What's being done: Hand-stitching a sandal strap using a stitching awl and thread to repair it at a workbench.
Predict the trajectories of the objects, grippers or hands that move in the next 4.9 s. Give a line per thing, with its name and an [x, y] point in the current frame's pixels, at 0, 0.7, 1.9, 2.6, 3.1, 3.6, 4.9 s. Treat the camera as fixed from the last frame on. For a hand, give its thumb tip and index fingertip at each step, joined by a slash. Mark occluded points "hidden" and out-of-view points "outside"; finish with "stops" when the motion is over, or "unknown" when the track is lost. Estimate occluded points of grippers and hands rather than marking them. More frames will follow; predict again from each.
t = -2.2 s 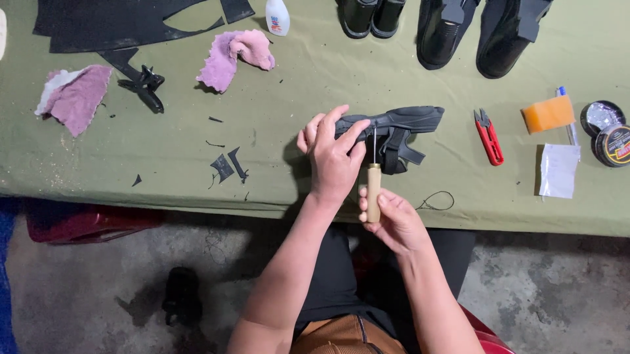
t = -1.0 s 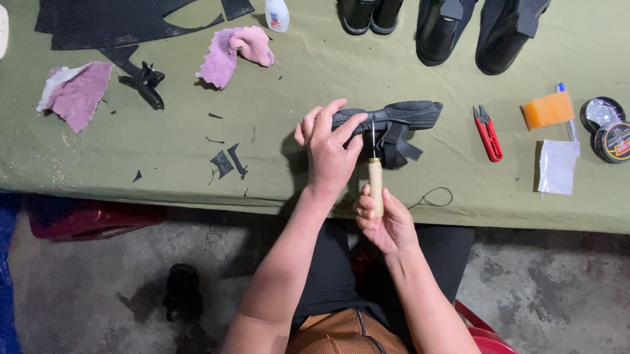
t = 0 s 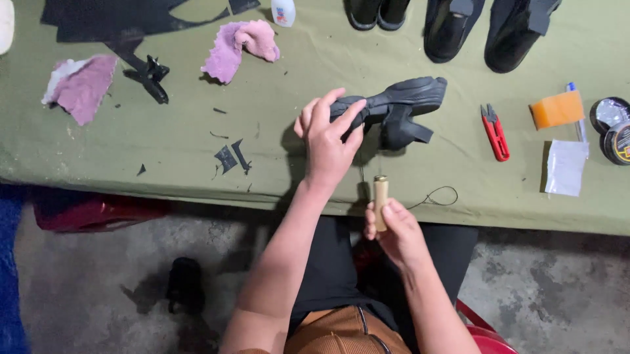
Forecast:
black strapped sandal: [386, 108] [393, 130] [399, 134] stops
wooden-handled stitching awl: [381, 190] [388, 212] [391, 206] [403, 190] [388, 190] [381, 195] [386, 186]
left hand: [359, 125]/[363, 106] [372, 145]/[380, 130] [379, 146]/[378, 151] [388, 139]/[374, 130] [381, 144]/[370, 146] [369, 144]/[364, 145] [369, 140]/[378, 122]
right hand: [382, 211]/[370, 207] [399, 237]/[376, 221] [393, 225]/[389, 213] [404, 204]/[396, 193] [389, 204]/[388, 192] [384, 205]/[376, 192] [385, 193]/[385, 180]

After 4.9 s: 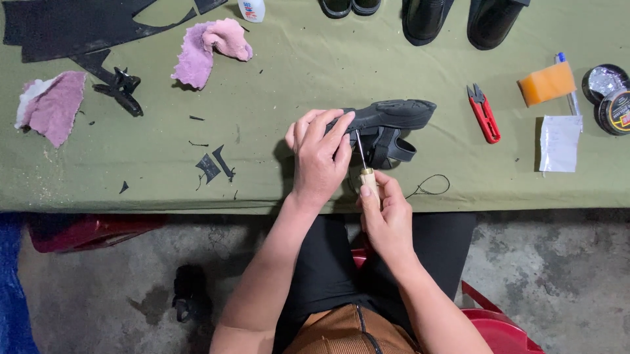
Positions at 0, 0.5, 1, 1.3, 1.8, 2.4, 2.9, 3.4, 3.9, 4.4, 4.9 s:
black strapped sandal: [374, 127] [374, 123] [373, 118] [372, 114] [372, 109] [368, 109] [370, 107] [368, 111] [365, 109] [366, 105] [369, 112]
wooden-handled stitching awl: [368, 180] [365, 173] [360, 167] [357, 163] [355, 158] [352, 155] [357, 152] [355, 154] [353, 152] [353, 145] [354, 141]
left hand: [346, 133]/[353, 114] [347, 129]/[352, 109] [344, 123]/[349, 101] [342, 121]/[346, 99] [341, 117]/[344, 96] [336, 118]/[338, 95] [349, 139]/[343, 90] [343, 138]/[339, 94] [338, 137]/[335, 91] [339, 136]/[335, 92] [344, 141]/[342, 98]
right hand: [368, 187]/[368, 173] [362, 183]/[369, 167] [357, 178]/[370, 161] [354, 174]/[368, 158] [351, 169]/[367, 154] [351, 167]/[361, 154] [356, 160]/[355, 150] [354, 160]/[356, 152] [352, 162]/[358, 153] [356, 151]/[356, 151] [359, 143]/[360, 149]

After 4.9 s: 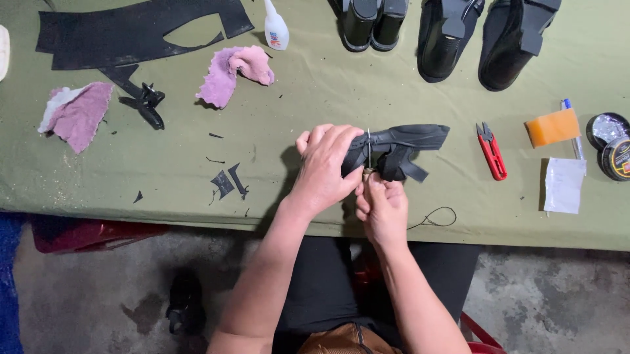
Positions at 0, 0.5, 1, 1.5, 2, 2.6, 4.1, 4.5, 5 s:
black strapped sandal: [386, 146] [387, 148] [386, 159] [379, 152] [384, 159] [387, 158] [388, 162] stops
wooden-handled stitching awl: [369, 171] [373, 176] [372, 195] [370, 205] [372, 198] [373, 196] [374, 199] stops
black thread: [428, 218] [428, 218] [428, 218] [443, 219] [406, 227] [387, 208] [370, 210] [424, 247] hidden
left hand: [360, 171]/[361, 132] [362, 173]/[361, 134] [364, 180]/[367, 144] [364, 178]/[362, 139] [364, 181]/[363, 138] [367, 175]/[366, 143] [369, 178]/[365, 160] stops
right hand: [374, 173]/[374, 179] [375, 183]/[380, 178] [386, 213]/[396, 212] [371, 169]/[380, 166] [391, 171]/[390, 170] [395, 122]/[402, 121] [375, 236]/[379, 240] [428, 225]/[427, 225] [438, 188]/[451, 169]

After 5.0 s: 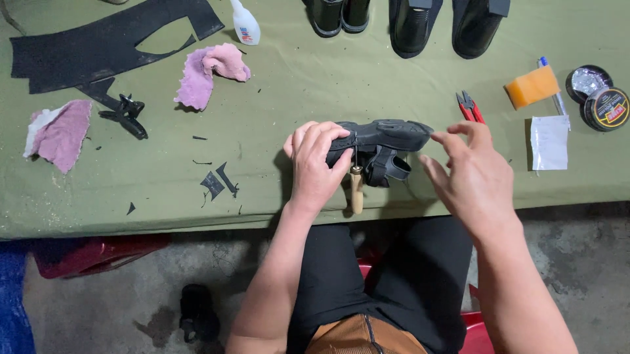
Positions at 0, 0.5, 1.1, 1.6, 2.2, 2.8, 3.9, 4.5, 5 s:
black strapped sandal: [370, 144] [358, 135] [360, 138] [360, 143] [363, 149] [368, 146] [371, 146] stops
black thread: hidden hidden [408, 196] [408, 191] [407, 192] [410, 187] hidden [332, 211] [338, 208]
left hand: [347, 150]/[346, 136] [350, 150]/[346, 133] [350, 149]/[346, 132] [350, 150]/[346, 132] [349, 149]/[357, 135] [349, 147]/[361, 139] [357, 153]/[348, 144] stops
right hand: [421, 159]/[432, 139] [364, 156]/[365, 144] [377, 138]/[378, 137] [373, 129]/[375, 129] [369, 140]/[373, 140] [364, 124]/[369, 125] [359, 205]/[370, 213] [322, 254]/[335, 267] [334, 257]/[347, 269]

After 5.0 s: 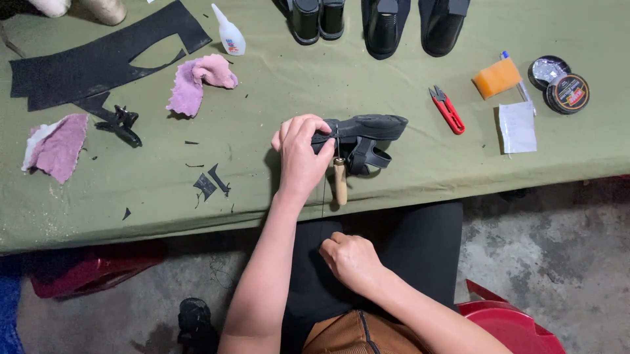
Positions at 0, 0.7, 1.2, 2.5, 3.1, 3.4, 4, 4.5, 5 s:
black strapped sandal: [351, 136] [353, 137] [348, 136] [349, 124] [349, 122] [349, 123] [351, 127] stops
right hand: [324, 246]/[337, 257] [345, 257]/[348, 244] [344, 197]/[355, 188] [340, 170]/[350, 170] [341, 171]/[349, 168] [341, 172]/[349, 166] [343, 177]/[344, 184] [334, 173]/[345, 177] [338, 179]/[335, 185]

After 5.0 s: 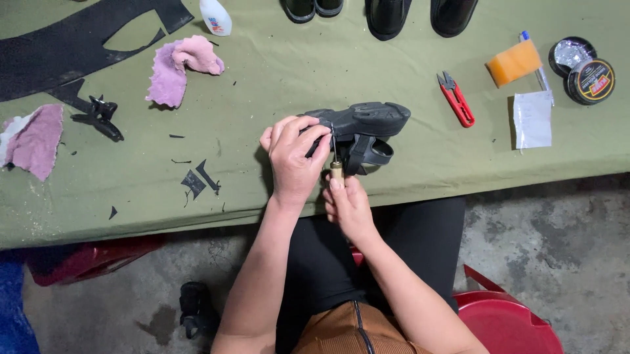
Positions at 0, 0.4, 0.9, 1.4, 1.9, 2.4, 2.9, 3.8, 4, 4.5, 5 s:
black thread: [323, 187] [323, 187] [323, 187] [323, 187] [323, 187] [323, 187] [323, 187] hidden hidden [321, 167] [323, 182]
left hand: [328, 131]/[328, 132] [329, 133]/[328, 134] [327, 138]/[326, 140] [327, 134]/[327, 135] [327, 137]/[327, 137] [327, 134]/[327, 133] [327, 132]/[327, 131] [323, 122]/[323, 118] [322, 122]/[320, 116] [320, 128]/[322, 116] [327, 143]/[325, 120]
right hand: [336, 179]/[332, 185] [340, 181]/[328, 181] [334, 183]/[338, 180] [341, 182]/[329, 183] [336, 182]/[339, 189] [343, 184]/[331, 186] [338, 183]/[345, 186] [337, 178]/[343, 180] [337, 176]/[342, 173] [346, 175]/[327, 178] [340, 181]/[353, 173]

